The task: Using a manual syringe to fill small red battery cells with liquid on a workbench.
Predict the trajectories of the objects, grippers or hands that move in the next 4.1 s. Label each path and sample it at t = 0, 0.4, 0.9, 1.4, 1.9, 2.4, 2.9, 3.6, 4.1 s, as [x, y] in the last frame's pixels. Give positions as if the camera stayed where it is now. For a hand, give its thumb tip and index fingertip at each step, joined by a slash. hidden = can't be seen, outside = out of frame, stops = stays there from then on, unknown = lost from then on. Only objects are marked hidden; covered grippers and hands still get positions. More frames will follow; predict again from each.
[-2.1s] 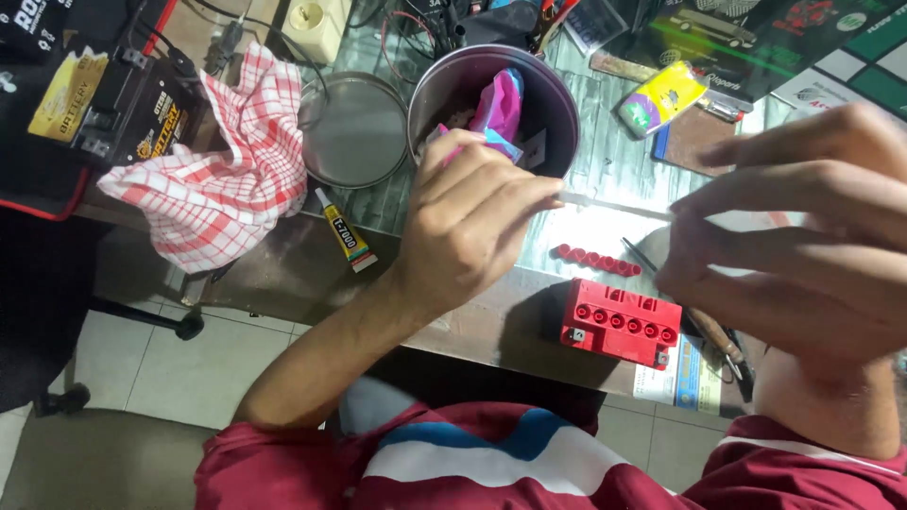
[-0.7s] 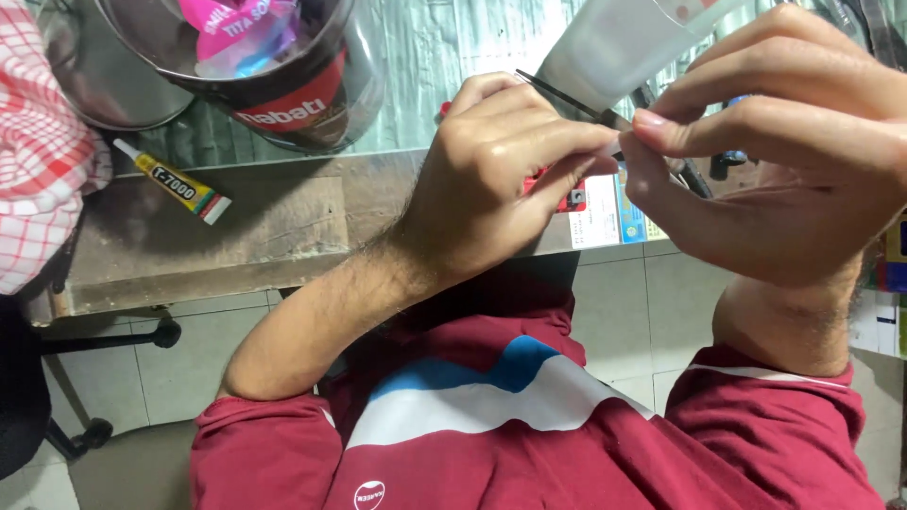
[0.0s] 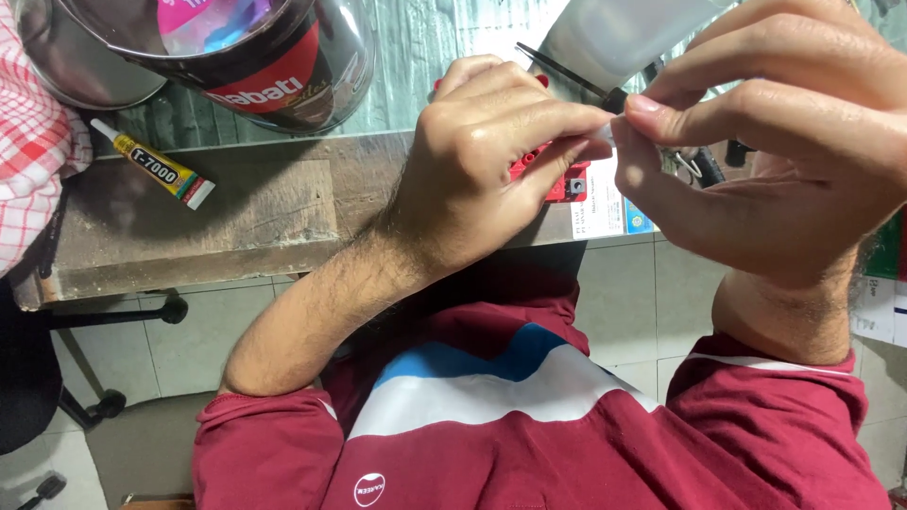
thin clear plastic syringe: [607, 133] [601, 127] [604, 129] [616, 129] [613, 127] [619, 124] [612, 128] [615, 127] [629, 128]
left hand: [602, 125]/[599, 126] [592, 127]/[590, 130] [590, 137]/[593, 130] [597, 136]/[586, 141] [603, 140]/[591, 135] [592, 130]/[612, 117] [585, 128]/[599, 128] [559, 134]/[581, 140] [569, 134]/[572, 144]
right hand: [610, 95]/[658, 136] [598, 90]/[651, 144] [599, 99]/[652, 139] [622, 86]/[684, 150] [621, 85]/[695, 147] [610, 98]/[684, 149] [600, 99]/[698, 141] [627, 92]/[658, 96] [657, 96]/[669, 99]

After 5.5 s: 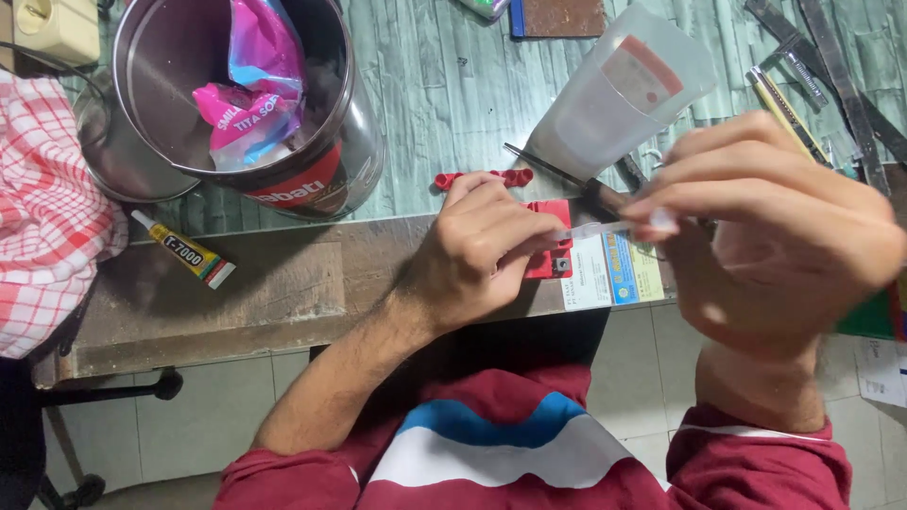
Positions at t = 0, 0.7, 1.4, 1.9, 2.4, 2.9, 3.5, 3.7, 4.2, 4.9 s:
thin clear plastic syringe: [598, 229] [596, 219] [598, 217] [602, 214] [595, 215] [360, 8] outside [203, 18] [183, 17] [168, 56]
left hand: [552, 226]/[554, 234] [543, 225]/[549, 234] [551, 228]/[548, 236] [544, 227]/[549, 234] [560, 247]/[552, 227] [260, 139]/[269, 70] [219, 110]/[213, 87] [226, 87]/[221, 57] [274, 66]/[209, 10] [240, 79]/[173, 3]
right hand: [616, 209]/[629, 211] [608, 190]/[633, 197] [614, 195]/[646, 183] [588, 202]/[598, 209] [603, 199]/[603, 209] outside outside/[305, 32] outside/[278, 43] outside/[248, 27] [195, 5]/[203, 23]

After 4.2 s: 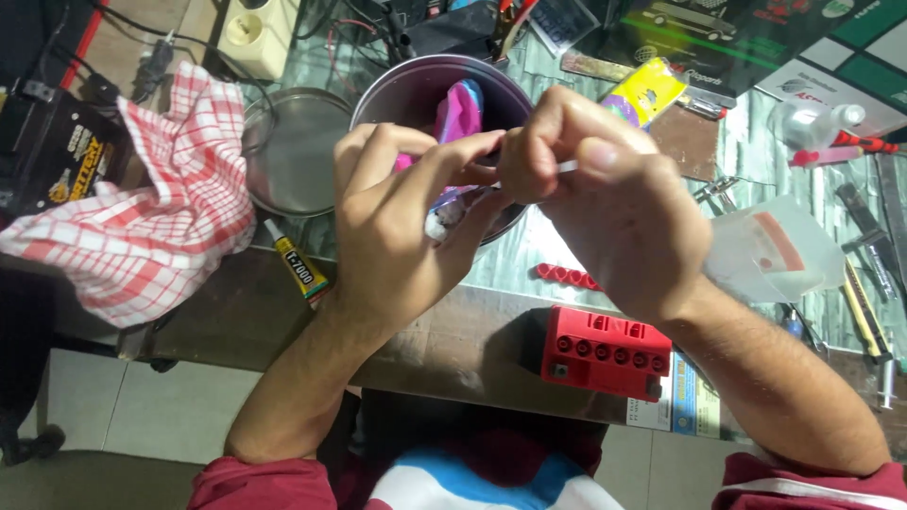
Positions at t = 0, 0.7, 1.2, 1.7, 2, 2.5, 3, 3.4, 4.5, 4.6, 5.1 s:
thin clear plastic syringe: [531, 174] [487, 185] [491, 203] [502, 194] [507, 204] [507, 211] [503, 204] [485, 206] [497, 213] [506, 217] [513, 208]
left hand: [518, 186]/[492, 136] [492, 192]/[474, 128] [500, 194]/[483, 145] [489, 194]/[478, 202] [484, 195]/[475, 217] [469, 199]/[474, 226] [463, 192]/[467, 216] [440, 188]/[455, 221] [459, 193]/[458, 218] [463, 199]/[457, 222] [473, 193]/[477, 218]
right hand: [595, 154]/[561, 185] [539, 166]/[531, 174] [532, 187]/[516, 177] [524, 161]/[533, 162] [523, 182]/[544, 203] [566, 177]/[591, 216] [552, 193]/[573, 216] [531, 215]/[560, 233] [540, 187]/[569, 239] [558, 212]/[586, 234] [562, 204]/[582, 225]

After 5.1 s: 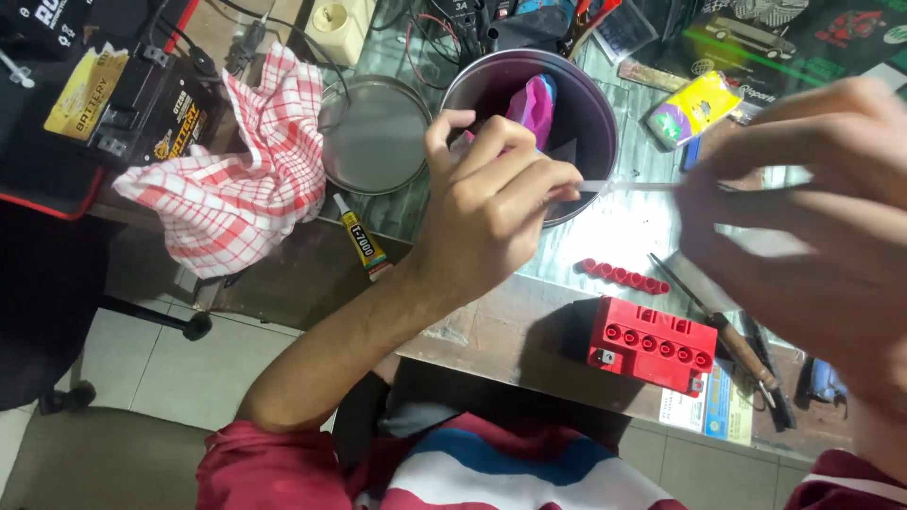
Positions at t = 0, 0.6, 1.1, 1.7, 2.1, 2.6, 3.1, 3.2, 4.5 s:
thin clear plastic syringe: [609, 186] [631, 191] [802, 282] [822, 390] [796, 377] [789, 370] [790, 371] [790, 371] [800, 377]
left hand: [569, 171]/[572, 194] [577, 165]/[578, 189] [804, 329]/[772, 292] [803, 393]/[804, 390] [777, 377]/[780, 371] [772, 368]/[772, 364] [772, 370]/[770, 369] [769, 369]/[770, 367] [751, 365]/[756, 375]
right hand: [658, 184]/[679, 203] [683, 188]/[718, 220] [819, 272]/[860, 238] [840, 368]/[865, 393] [819, 354]/[832, 377] [805, 350]/[823, 371] [803, 347]/[821, 374] [804, 346]/[826, 376] [836, 359]/[880, 418]

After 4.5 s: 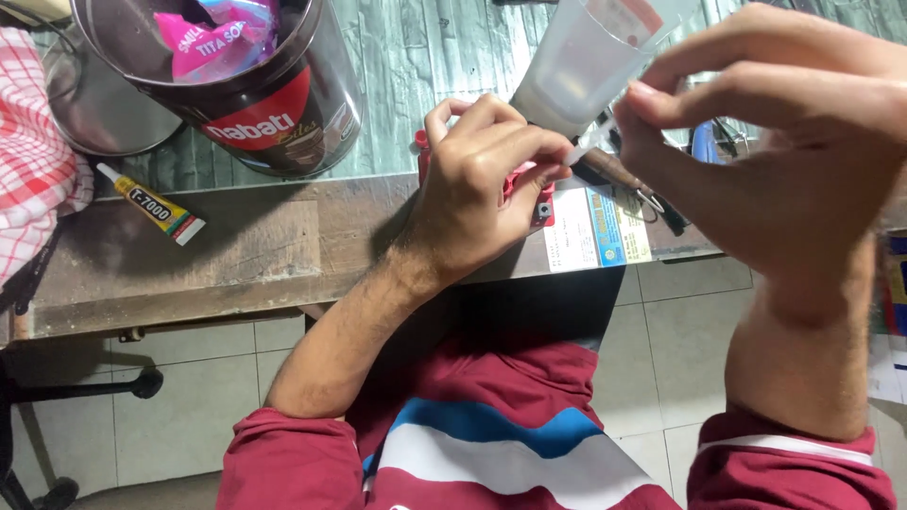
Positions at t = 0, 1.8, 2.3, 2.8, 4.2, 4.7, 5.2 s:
thin clear plastic syringe: [590, 140] [597, 106] [595, 105] [604, 97] [614, 92] [627, 101] [622, 115]
left hand: [563, 160]/[560, 164] [570, 123]/[601, 109] [569, 114]/[600, 101] [569, 115]/[600, 105] [582, 106]/[608, 110] [578, 131]/[608, 120] [577, 133]/[606, 125]

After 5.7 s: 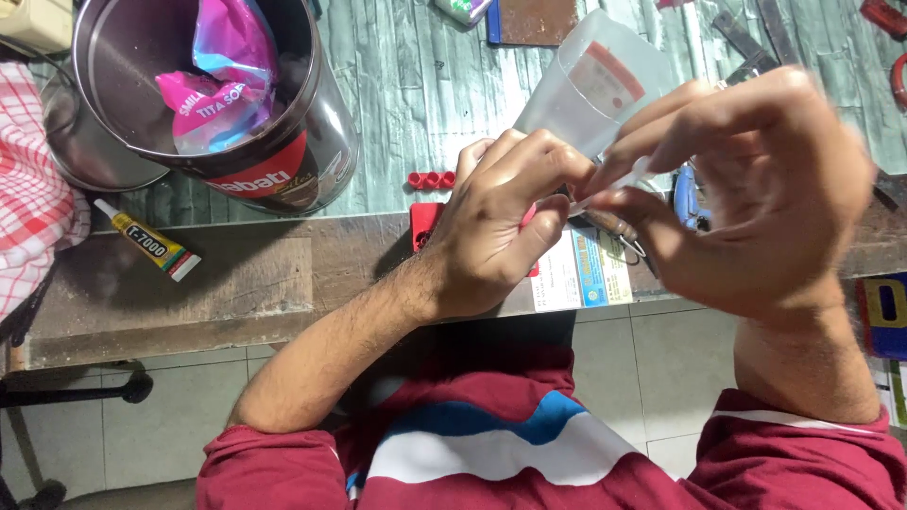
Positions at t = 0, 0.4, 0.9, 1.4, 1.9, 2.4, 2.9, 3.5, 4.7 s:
thin clear plastic syringe: [598, 195] [598, 207] [702, 165] outside [239, 21] [238, 32] [228, 40] [225, 54] [225, 62]
left hand: [556, 215]/[592, 195] [554, 221]/[589, 203] [584, 235]/[583, 138] [282, 46]/[245, 5] [213, 54]/[232, 31] [209, 48]/[243, 54] [219, 60]/[234, 48] [238, 72]/[225, 29] [239, 72]/[222, 36]
right hand: [594, 190]/[708, 124] [622, 198]/[705, 144] [689, 146]/[688, 132] outside outside [252, 6]/[257, 19] [231, 29]/[255, 49] [204, 44]/[237, 56] [187, 55]/[236, 66]

